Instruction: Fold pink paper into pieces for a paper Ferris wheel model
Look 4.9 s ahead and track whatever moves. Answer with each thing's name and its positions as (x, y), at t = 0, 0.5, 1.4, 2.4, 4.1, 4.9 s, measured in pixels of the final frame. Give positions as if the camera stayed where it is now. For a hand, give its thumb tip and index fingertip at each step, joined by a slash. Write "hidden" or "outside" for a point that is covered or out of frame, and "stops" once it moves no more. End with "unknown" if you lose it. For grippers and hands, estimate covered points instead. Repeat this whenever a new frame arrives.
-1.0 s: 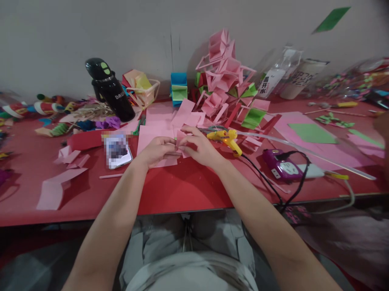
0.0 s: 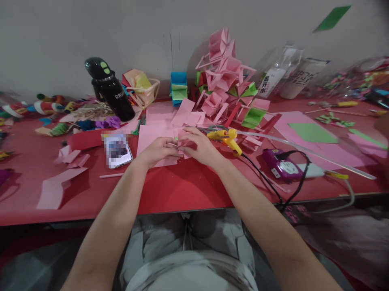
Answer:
folded pink paper piece: (181, 141) (185, 138) (181, 135) (179, 133) (183, 133) (178, 131)
left hand: (182, 154)/(181, 146) (181, 152)/(180, 145) (172, 137)/(178, 131) (171, 132)/(170, 127) (181, 138)/(178, 135) (175, 136)/(172, 133)
right hand: (181, 148)/(178, 143) (184, 141)/(187, 124) (181, 147)/(185, 146) (182, 138)/(189, 121) unknown

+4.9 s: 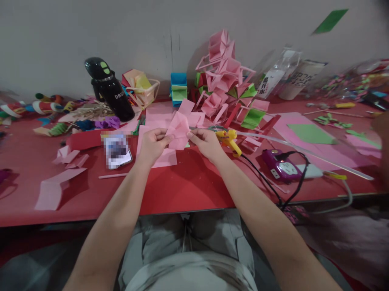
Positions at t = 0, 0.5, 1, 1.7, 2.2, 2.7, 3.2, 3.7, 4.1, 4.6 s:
left hand: (175, 137)/(172, 134) (177, 139)/(175, 134) (182, 139)/(177, 134) (180, 135)/(177, 132) (184, 139)/(179, 136) (177, 134)/(179, 135) (176, 135)/(169, 131) (171, 131)/(172, 128) (175, 138)/(172, 130) (179, 141)/(180, 136)
right hand: (185, 133)/(188, 139) (184, 135)/(187, 140) (183, 137)/(183, 138) (185, 135)/(185, 139) (180, 139)/(181, 140) unknown

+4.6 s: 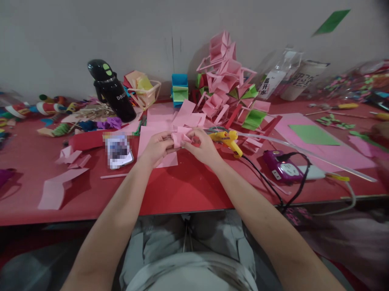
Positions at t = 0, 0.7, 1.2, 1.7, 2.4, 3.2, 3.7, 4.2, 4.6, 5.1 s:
left hand: (179, 142)/(181, 136) (183, 142)/(182, 138) (182, 140)/(183, 139) (182, 140)/(182, 139) (173, 139)/(174, 132) (172, 135)/(177, 135) (180, 137)/(179, 134) (178, 138)/(177, 140) (179, 137)/(179, 136) (178, 139)/(176, 134)
right hand: (182, 142)/(188, 144) (181, 143)/(184, 139) (181, 141)/(181, 138) (181, 143)/(178, 137) (183, 148)/(172, 138) (183, 143)/(180, 143) (183, 143)/(183, 143) (180, 146)/(184, 147) (181, 145)/(184, 147) (183, 141)/(183, 137)

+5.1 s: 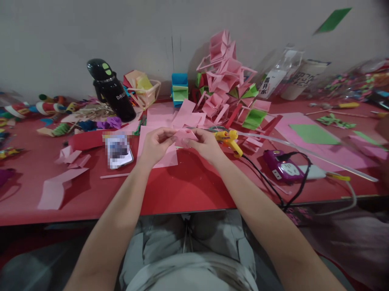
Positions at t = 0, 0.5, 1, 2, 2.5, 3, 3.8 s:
right hand: (183, 140)/(183, 136) (190, 140)/(184, 136) (181, 144)/(179, 133) (184, 138)/(185, 139) (182, 137)/(184, 140) (182, 138)/(182, 139) (184, 146)/(174, 141)

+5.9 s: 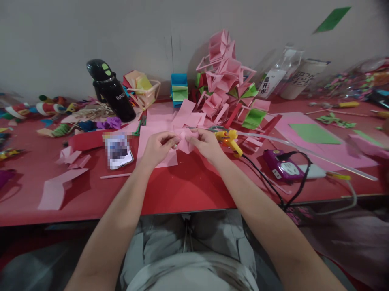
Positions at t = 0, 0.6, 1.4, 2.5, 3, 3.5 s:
left hand: (180, 139)/(180, 141) (177, 139)/(175, 144) (173, 137)/(171, 142) (182, 140)/(174, 146) (181, 138)/(172, 143) (174, 135)/(171, 133)

